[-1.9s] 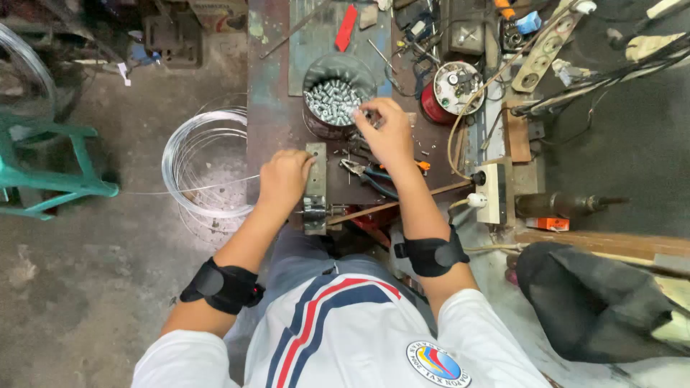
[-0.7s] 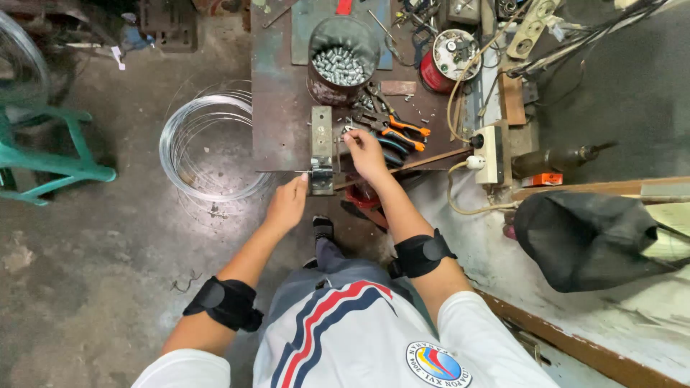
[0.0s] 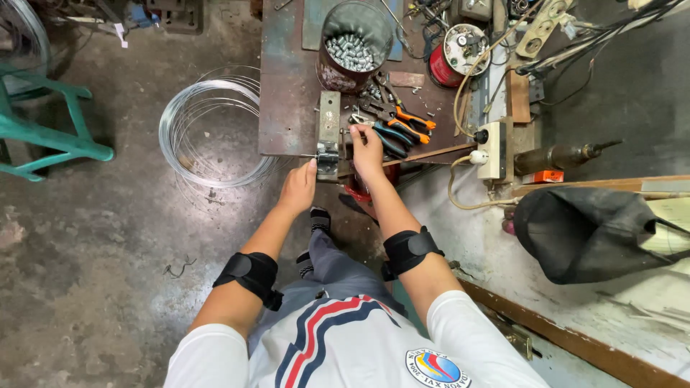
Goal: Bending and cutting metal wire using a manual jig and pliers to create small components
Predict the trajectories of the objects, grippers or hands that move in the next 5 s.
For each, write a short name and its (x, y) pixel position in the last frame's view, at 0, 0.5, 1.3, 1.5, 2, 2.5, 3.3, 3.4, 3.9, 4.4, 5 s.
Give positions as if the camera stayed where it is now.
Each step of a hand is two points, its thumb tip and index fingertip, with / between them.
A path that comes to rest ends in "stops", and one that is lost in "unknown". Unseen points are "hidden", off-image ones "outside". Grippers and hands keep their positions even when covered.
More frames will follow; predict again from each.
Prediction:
metal crank handle of the jig: (345, 142) (342, 142) (342, 145) (342, 151) (340, 180) (349, 163) (348, 167) (350, 149) (342, 183) (345, 156) (347, 144)
right hand: (352, 128)/(352, 128) (351, 128)/(351, 128) (348, 131)/(350, 129) (346, 142)/(348, 138) (344, 198)/(346, 198) (360, 165)/(356, 156) (357, 174)/(356, 170) (358, 143)/(356, 135) (356, 206)/(352, 197) (355, 165)/(350, 154) (356, 136)/(354, 130)

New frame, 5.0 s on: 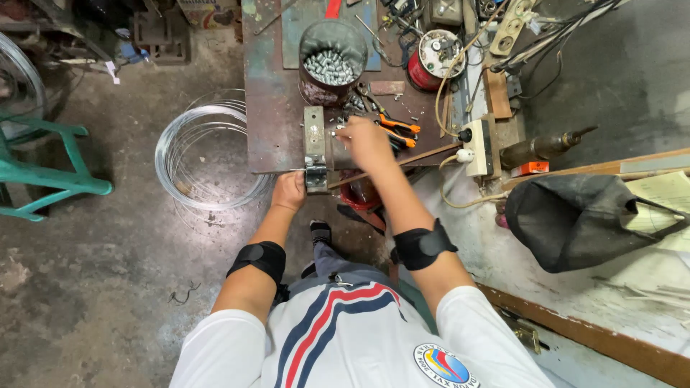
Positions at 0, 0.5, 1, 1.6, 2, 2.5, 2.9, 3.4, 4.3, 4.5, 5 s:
metal crank handle of the jig: (332, 149) (337, 172) (332, 182) (334, 173) (335, 156) (335, 187) (333, 148) (334, 187) (335, 182) (333, 181) (337, 186)
right hand: (341, 141)/(338, 135) (350, 180)/(348, 174) (345, 199)/(339, 186) (342, 186)/(338, 174) (346, 158)/(345, 154) (341, 208)/(344, 204) (339, 143)/(339, 138) (350, 205)/(351, 200) (339, 191)/(337, 183) (342, 190)/(338, 181) (345, 200)/(345, 192)

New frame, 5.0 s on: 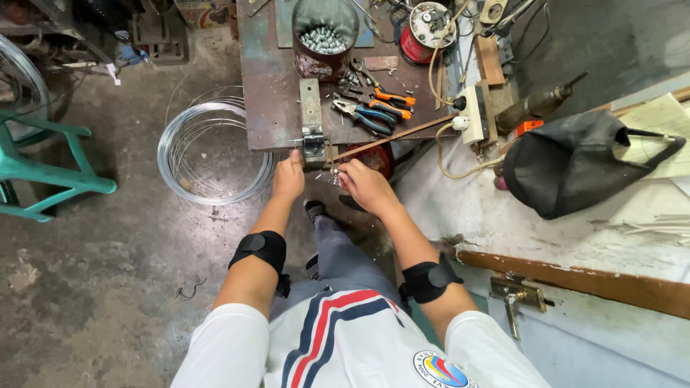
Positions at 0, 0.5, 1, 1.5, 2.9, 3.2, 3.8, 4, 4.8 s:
metal crank handle of the jig: (333, 164) (330, 125) (330, 165) (329, 128) (329, 127) (330, 166) (328, 147) (330, 167) (332, 162)
right hand: (342, 177)/(342, 171) (337, 112)/(337, 106) (339, 174)/(342, 169) (335, 120)/(335, 114) (338, 121)/(338, 115) (340, 184)/(338, 178) (334, 159)/(333, 141) (341, 192)/(339, 184) (343, 177)/(341, 172)

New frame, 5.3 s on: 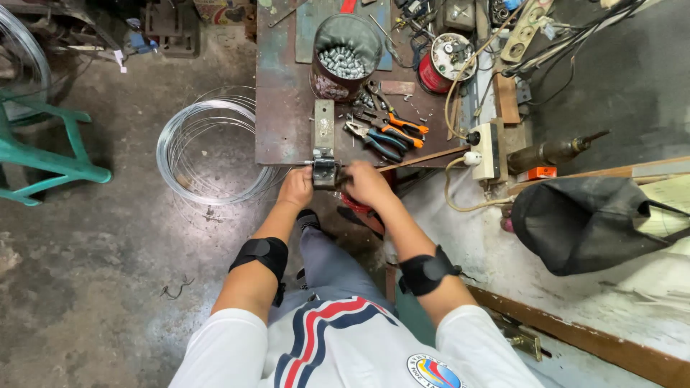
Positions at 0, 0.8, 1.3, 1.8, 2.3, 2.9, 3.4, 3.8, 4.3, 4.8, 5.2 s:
metal crank handle of the jig: (341, 175) (340, 180) (341, 143) (344, 178) (342, 182) (342, 184) (344, 182) (345, 148) (342, 181) (343, 148) (342, 183)
right hand: (349, 185)/(345, 173) (352, 192)/(343, 184) (347, 134)/(348, 127) (342, 177)/(344, 174) (346, 181)/(347, 177) (348, 198)/(351, 194) (355, 200)/(353, 195) (357, 143)/(358, 137) (349, 189)/(352, 184) (347, 140)/(348, 132) (356, 198)/(355, 190)

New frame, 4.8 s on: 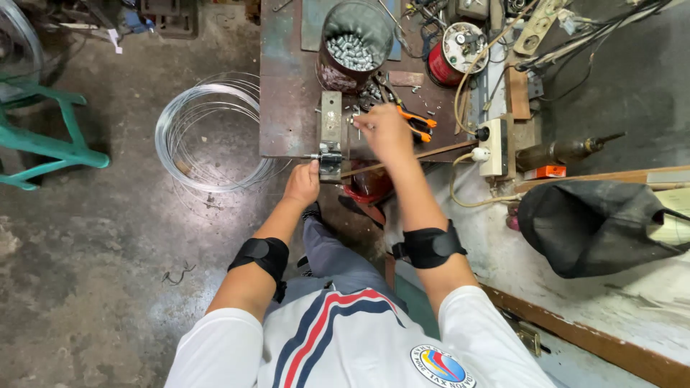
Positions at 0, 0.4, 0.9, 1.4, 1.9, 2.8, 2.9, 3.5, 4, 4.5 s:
metal crank handle of the jig: (348, 137) (348, 173) (345, 179) (344, 149) (343, 159) (344, 145) (344, 165) (344, 136) (344, 175) (343, 180)
left hand: (316, 161)/(315, 173) (314, 163)/(315, 173) (313, 161)/(314, 172) (310, 161)/(311, 166) (309, 157)/(311, 167) (307, 162)/(311, 162) (308, 160)/(313, 163) (308, 160)/(314, 160) stops
right hand: (353, 128)/(354, 121) (361, 189)/(360, 181) (356, 198)/(354, 188) (359, 152)/(350, 134) (357, 170)/(359, 160) (353, 147)/(348, 127) (348, 177)/(348, 156) (356, 129)/(351, 118) (345, 194)/(349, 189) (350, 195)/(360, 194)

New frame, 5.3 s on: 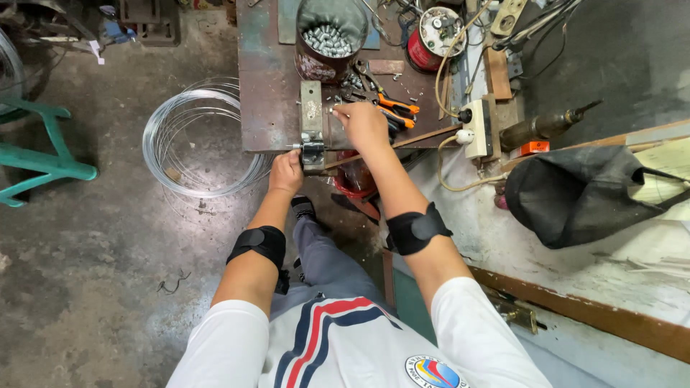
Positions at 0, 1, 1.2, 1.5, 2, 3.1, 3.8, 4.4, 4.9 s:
silver metal wire: (267, 170) (264, 152) (259, 158) (237, 160) (249, 144) (256, 120) (262, 134) (266, 134) (270, 135)
metal crank handle of the jig: (331, 127) (335, 143) (334, 128) (337, 161) (338, 154) stops
orange-handled pliers: (388, 108) (388, 108) (388, 108) (388, 108) (387, 101) (380, 105) (361, 117) (360, 123) (366, 122)
left hand: (295, 150)/(301, 152) (302, 137)/(304, 150) (295, 144)/(293, 156) (275, 151)/(263, 146) (318, 150)/(314, 134) (314, 95)/(315, 92) (325, 100)/(320, 103) (331, 105)/(327, 107) (332, 106)/(326, 109)
right hand: (334, 113)/(335, 107) (335, 140)/(340, 139) (342, 120)/(343, 114) (349, 187)/(343, 174) (392, 130)/(393, 114) (390, 132)/(392, 122) (376, 139)/(376, 140) (377, 135)/(364, 137) (378, 134)/(359, 134)

